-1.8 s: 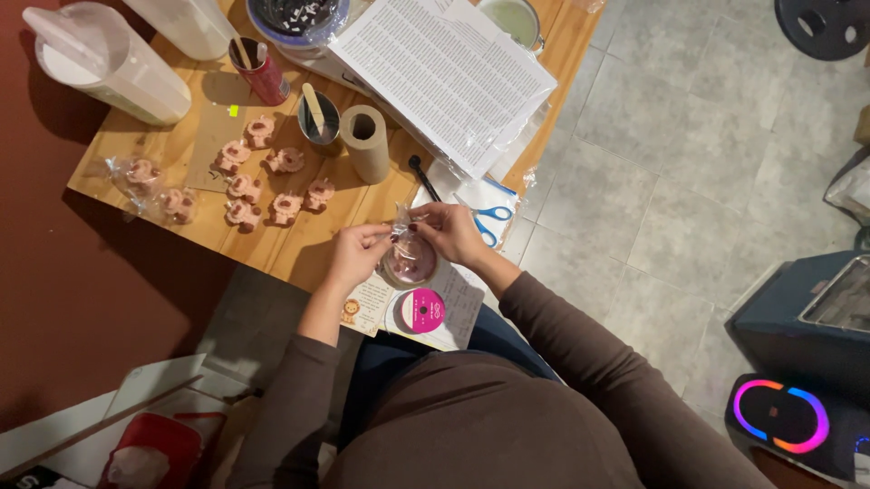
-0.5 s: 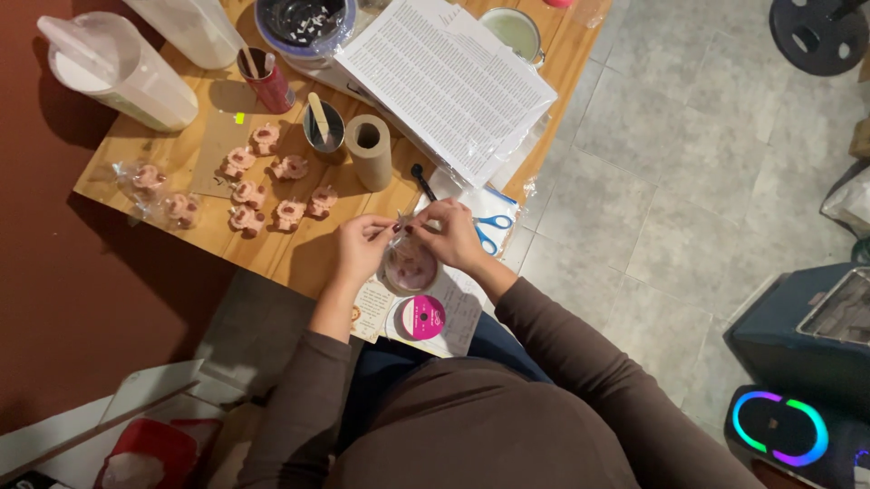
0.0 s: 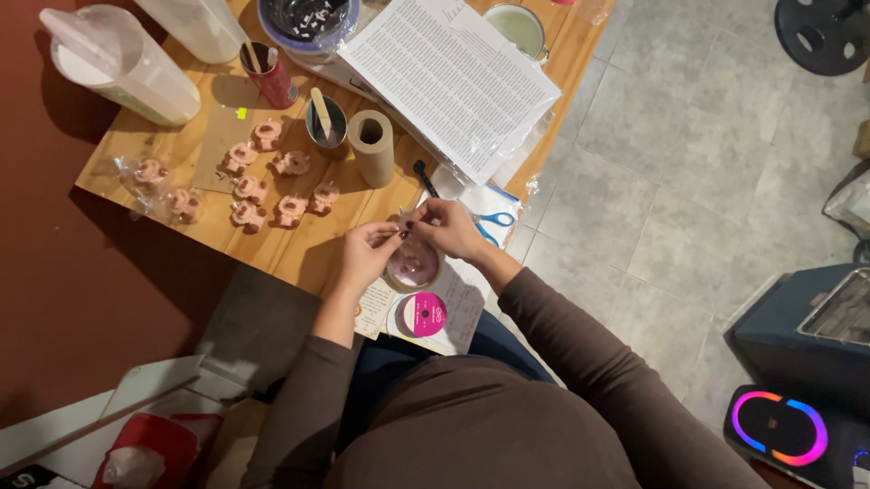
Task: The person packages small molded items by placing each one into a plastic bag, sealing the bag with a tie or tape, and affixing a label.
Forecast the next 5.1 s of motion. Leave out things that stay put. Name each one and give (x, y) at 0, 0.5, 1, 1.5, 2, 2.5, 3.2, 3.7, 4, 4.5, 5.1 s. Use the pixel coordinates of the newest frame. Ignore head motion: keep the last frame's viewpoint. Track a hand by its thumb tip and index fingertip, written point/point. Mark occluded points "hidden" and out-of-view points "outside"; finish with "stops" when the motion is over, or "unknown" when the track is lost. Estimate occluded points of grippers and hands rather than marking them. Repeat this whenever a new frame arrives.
left hand: (400, 237)/(400, 226) (406, 236)/(403, 231) (377, 236)/(379, 226) (388, 236)/(389, 234) (387, 245)/(398, 239) (391, 242)/(402, 237) (392, 243)/(391, 237) (398, 235)/(397, 227) (393, 232)/(393, 225) (392, 247)/(393, 238) (397, 244)/(392, 241)
right hand: (413, 225)/(415, 223) (405, 217)/(413, 217) (427, 225)/(423, 218) (424, 227)/(422, 225) (426, 230)/(428, 227) (416, 244)/(413, 243) (420, 238)/(405, 229) (418, 232)/(408, 217) (410, 228)/(400, 220) (414, 241)/(403, 236) (411, 239)/(403, 233)

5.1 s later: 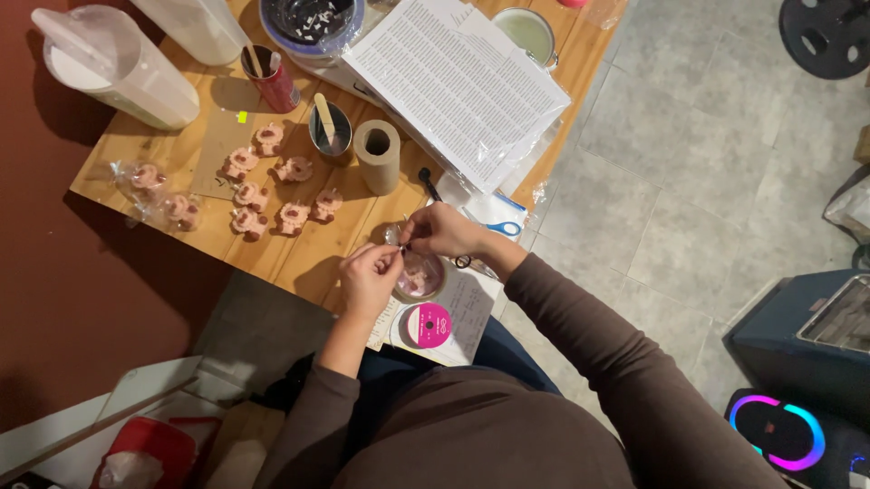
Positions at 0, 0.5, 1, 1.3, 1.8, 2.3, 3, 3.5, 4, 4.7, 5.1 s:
left hand: (399, 254)/(394, 251) (393, 256)/(390, 253) (390, 255)/(388, 249) (388, 260)/(387, 254) (391, 257)/(389, 247) (398, 247)/(397, 244) (399, 233)/(396, 233) (405, 263)/(408, 252) (385, 239)/(400, 255) (400, 253)/(398, 248) (403, 256)/(397, 251)
right hand: (413, 249)/(406, 242) (410, 251)/(405, 247) (405, 256)/(392, 249) (404, 262)/(395, 259) (410, 250)/(408, 248) (421, 245)/(422, 242) (421, 253)/(415, 245) (417, 247)/(420, 241) (417, 251)/(424, 246) (418, 250)/(414, 244) (418, 247)/(414, 242)

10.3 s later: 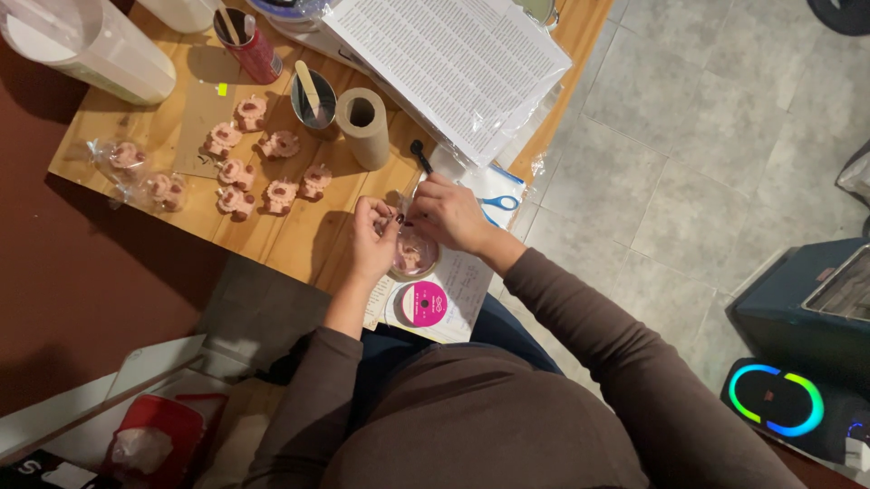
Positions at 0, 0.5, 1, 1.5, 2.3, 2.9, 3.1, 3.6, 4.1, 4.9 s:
left hand: (398, 219)/(386, 211) (400, 219)/(386, 212) (387, 217)/(372, 211) (399, 235)/(393, 217) (403, 229)/(395, 215) (400, 231)/(396, 226) (399, 225)/(395, 222) (390, 224)/(389, 225) (399, 232)/(392, 225) (401, 227)/(382, 209)
right hand: (416, 227)/(417, 218) (418, 227)/(418, 216) (427, 219)/(425, 211) (427, 216)/(416, 199) (418, 224)/(420, 227) (417, 223)/(420, 228) (419, 225)/(420, 228) (421, 223)/(424, 226) (422, 226)/(424, 227) (420, 226)/(418, 220)

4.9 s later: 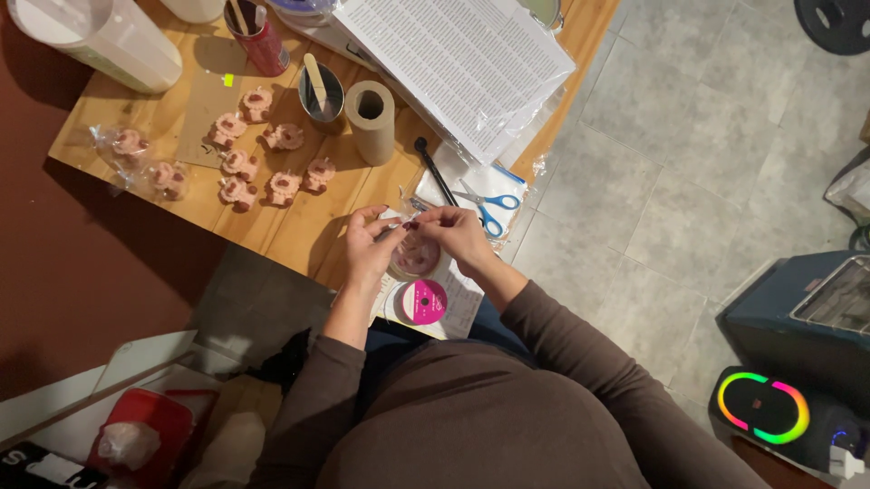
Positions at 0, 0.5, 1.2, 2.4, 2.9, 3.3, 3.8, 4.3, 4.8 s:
left hand: (402, 228)/(383, 209) (398, 227)/(379, 207) (398, 226)/(381, 203) (395, 231)/(395, 210) (393, 231)/(391, 210) (393, 233)/(392, 210) (392, 234)/(391, 210) (398, 241)/(401, 211) (390, 259)/(387, 241)
right hand: (421, 226)/(419, 221) (419, 224)/(417, 222) (419, 229)/(421, 233) (418, 235)/(423, 235) (396, 259)/(405, 263) (399, 251)/(401, 265) (398, 257)/(403, 267) (416, 236)/(417, 229) (411, 231)/(414, 226)

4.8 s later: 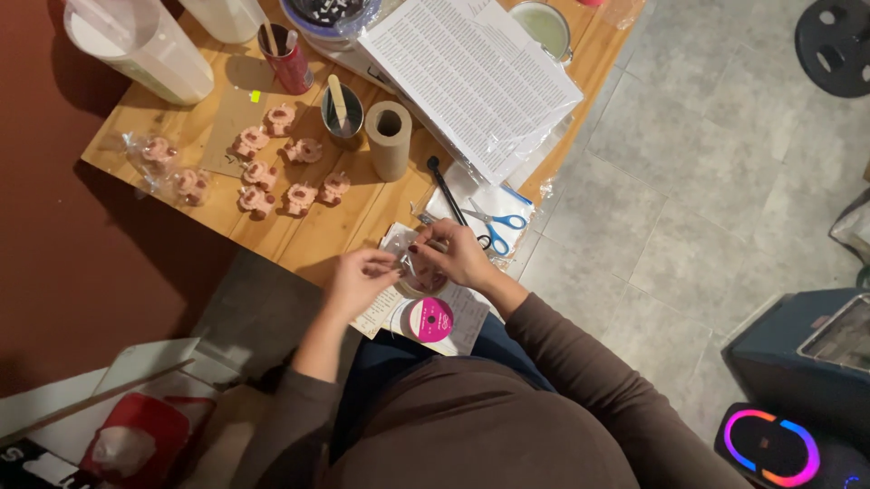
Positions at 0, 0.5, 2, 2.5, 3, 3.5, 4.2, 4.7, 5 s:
pink molded figure in clear bag with white ribbon: (419, 266) (418, 271) (423, 271) (420, 259) (416, 257) (415, 254) (391, 242) (254, 239) (227, 228)
left hand: (396, 276)/(394, 259) (400, 265)/(393, 264) (409, 256)/(405, 246) (395, 236)/(399, 235) (396, 237)/(397, 226) (385, 230)/(382, 229) (371, 239)/(376, 217) (238, 236)/(238, 232) (207, 224)/(203, 228)
right hand: (419, 249)/(421, 245) (414, 256)/(418, 249) (425, 250)/(428, 248) (421, 228)/(419, 230) (428, 225)/(417, 219) (427, 215)/(422, 217) (410, 271)/(397, 238) (418, 287)/(403, 265) (422, 292)/(409, 276)

